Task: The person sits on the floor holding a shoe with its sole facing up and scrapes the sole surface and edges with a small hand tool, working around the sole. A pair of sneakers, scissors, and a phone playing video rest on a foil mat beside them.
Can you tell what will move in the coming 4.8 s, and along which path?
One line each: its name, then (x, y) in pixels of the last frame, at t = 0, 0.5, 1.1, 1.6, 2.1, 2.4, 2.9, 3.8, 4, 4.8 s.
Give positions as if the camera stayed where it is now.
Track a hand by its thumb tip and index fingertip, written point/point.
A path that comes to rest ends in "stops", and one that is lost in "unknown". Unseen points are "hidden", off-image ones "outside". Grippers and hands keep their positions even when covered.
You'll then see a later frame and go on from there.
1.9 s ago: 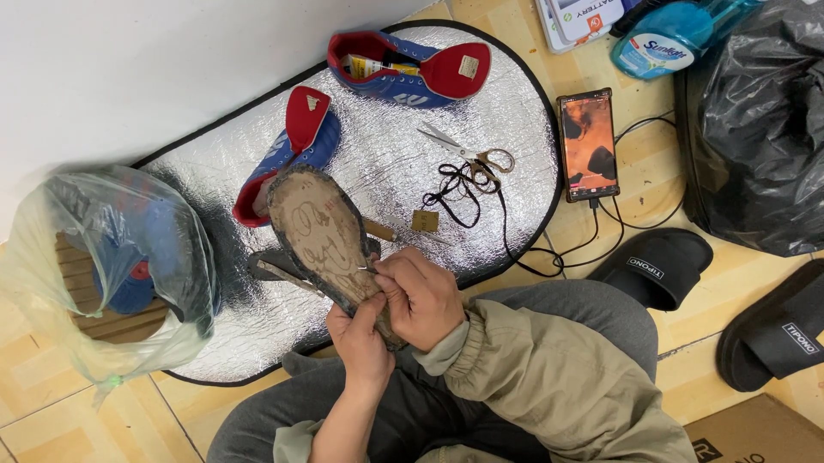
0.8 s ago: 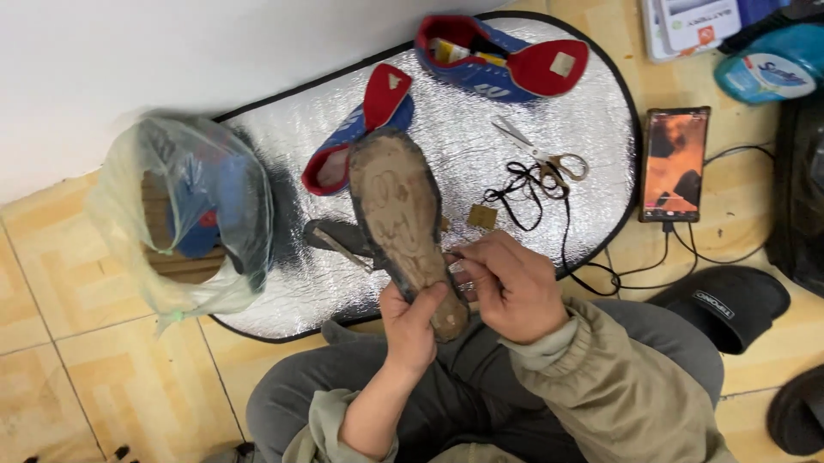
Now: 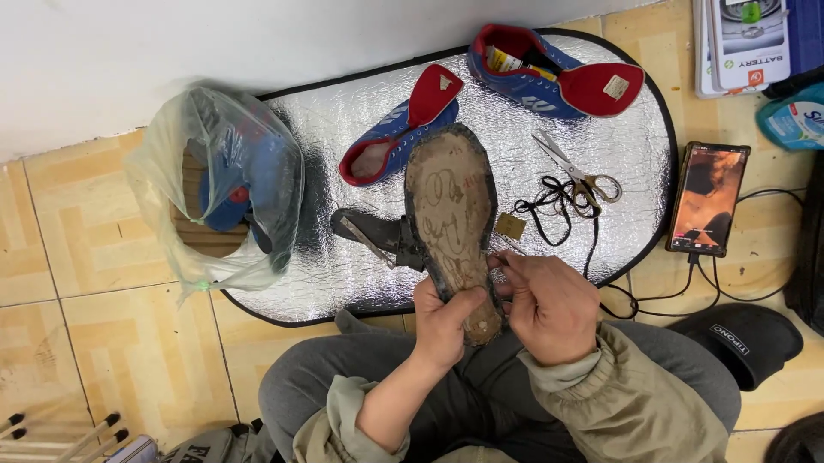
small metal scraping tool: (497, 264) (492, 274) (495, 274) (500, 274) (498, 276) (502, 280) (496, 273) (496, 268) stops
left hand: (484, 286)/(489, 277) (484, 283)/(492, 267) (480, 295)/(485, 287) (484, 292)/(488, 290) (480, 294)/(485, 295) (502, 293)/(505, 270) (492, 285)/(497, 262) (496, 275)/(502, 266) (478, 297)/(490, 254) (485, 289)/(489, 284)
right hand: (510, 262)/(501, 260) (505, 272)/(495, 275) (513, 271)/(496, 278) (510, 273)/(500, 284) (527, 272)/(503, 282) (522, 272)/(508, 287) (519, 266)/(500, 278) (522, 263)/(500, 272) (518, 265)/(495, 272) (519, 261)/(502, 274)

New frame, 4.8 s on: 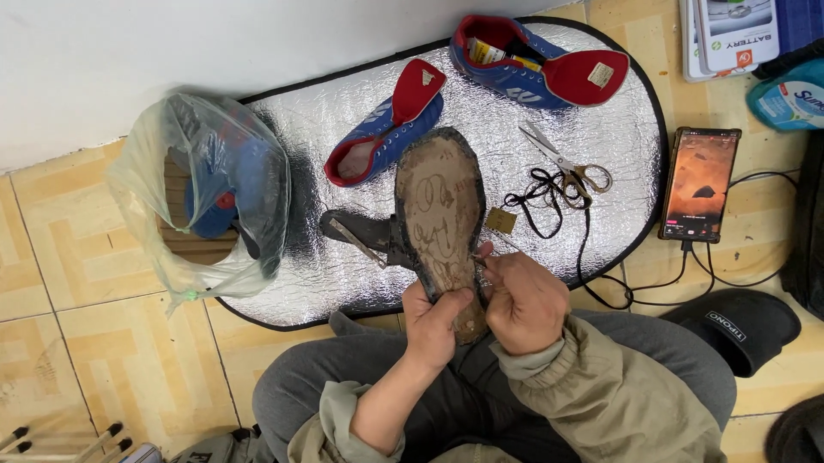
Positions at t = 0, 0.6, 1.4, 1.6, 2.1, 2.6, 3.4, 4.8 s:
black shoe with worn brown sole: (442, 228) (446, 225) (439, 222) (445, 221) (447, 221) (451, 231) (454, 229) (420, 210)
small metal scraping tool: (479, 260) (480, 257) (483, 249) (480, 262) (466, 274) (476, 282) (468, 283) (482, 254)
left hand: (470, 287)/(473, 281) (474, 278)/(481, 265) (465, 287)/(466, 279) (467, 284)/(480, 259) (446, 285)/(468, 265) (430, 300)/(466, 278) (438, 295)/(470, 270) (449, 294)/(462, 240)
right hand: (500, 257)/(484, 271) (499, 256)/(483, 267) (511, 253)/(486, 257) (509, 260)/(483, 265) (496, 265)/(472, 278) (494, 275)/(483, 289) (497, 267)/(479, 291) (493, 269)/(497, 256)

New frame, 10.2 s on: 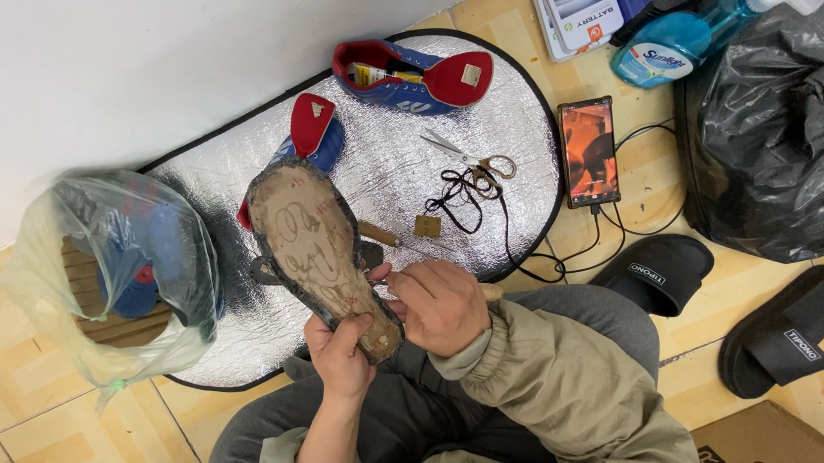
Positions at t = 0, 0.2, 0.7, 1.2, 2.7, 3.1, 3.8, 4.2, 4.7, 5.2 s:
black shoe with worn brown sole: (315, 255) (315, 255) (315, 255) (333, 254) (357, 252) (353, 254) (353, 250) (348, 255) (358, 251) (354, 252)
small metal scraping tool: (379, 283) (378, 282) (382, 282) (384, 284) (428, 248) (424, 250) (397, 292) (414, 256) (402, 284) (410, 278)
left hand: (366, 326)/(362, 270) (367, 327)/(363, 272) (353, 314)/(356, 265) (360, 299)/(376, 294) (377, 288)/(377, 277) (376, 292)/(371, 276) (368, 297)/(368, 270) (357, 298)/(360, 278) (365, 303)/(366, 278) (362, 303)/(362, 276)
right hand: (399, 294)/(394, 287) (399, 294)/(393, 287) (404, 294)/(395, 285) (395, 282)/(389, 283) (422, 259)/(415, 266) (416, 254)/(409, 246) (397, 293)/(400, 284) (410, 260)/(413, 270) (377, 303)/(392, 283) (395, 279)/(400, 286)

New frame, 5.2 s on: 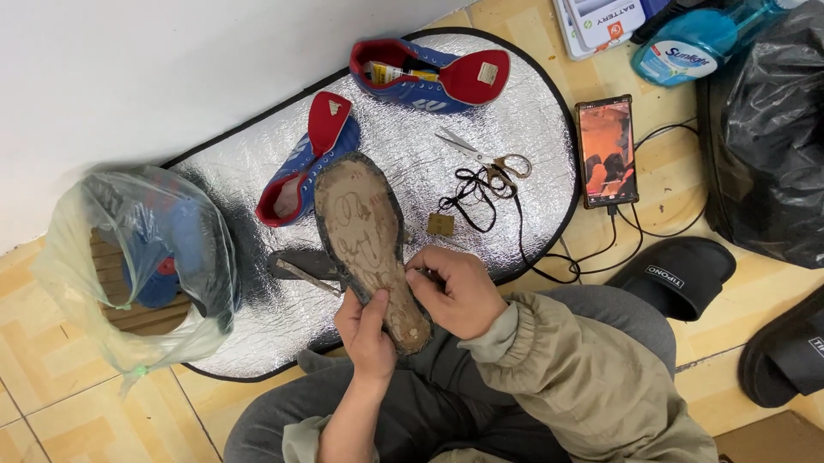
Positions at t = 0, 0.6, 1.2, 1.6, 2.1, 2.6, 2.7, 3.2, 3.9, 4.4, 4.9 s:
right hand: (408, 273)/(412, 280) (413, 271)/(413, 276) (400, 270)/(415, 265) (406, 270)/(414, 276) (414, 266)/(414, 265) (410, 260)/(410, 256) (401, 269)/(409, 265) (418, 266)/(409, 269) (419, 267)/(409, 260) stops

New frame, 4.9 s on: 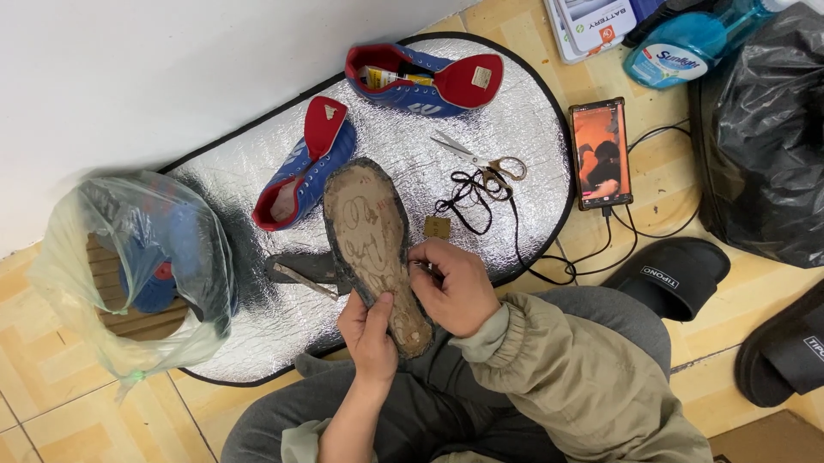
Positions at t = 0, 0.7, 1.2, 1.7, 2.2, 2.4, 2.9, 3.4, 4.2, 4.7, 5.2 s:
black shoe with worn brown sole: (372, 250) (373, 250) (373, 250) (373, 249) (374, 249) (374, 250) (359, 254) (334, 289) (331, 300) (349, 295) (334, 297)
small metal scraping tool: (426, 266) (427, 268) (428, 268) (427, 266) (426, 268) (426, 268) (434, 255) (410, 268) (383, 278) (387, 274) (403, 260)
left hand: (380, 298)/(378, 272) (379, 298)/(377, 271) (380, 298)/(377, 271) (380, 297)/(377, 271) (380, 297)/(377, 270) (380, 297)/(377, 270) (380, 296)/(374, 273) (374, 291)/(352, 267) (371, 293)/(349, 263) (380, 296)/(362, 267) (376, 295)/(354, 263)
right hand: (416, 269)/(407, 262) (419, 268)/(408, 264) (417, 268)/(409, 264) (419, 267)/(407, 262) (418, 266)/(407, 262) (417, 266)/(408, 260) (431, 268)/(421, 250) (416, 271)/(407, 266) (393, 279)/(387, 281) (401, 276)/(394, 278) (414, 270)/(406, 263)

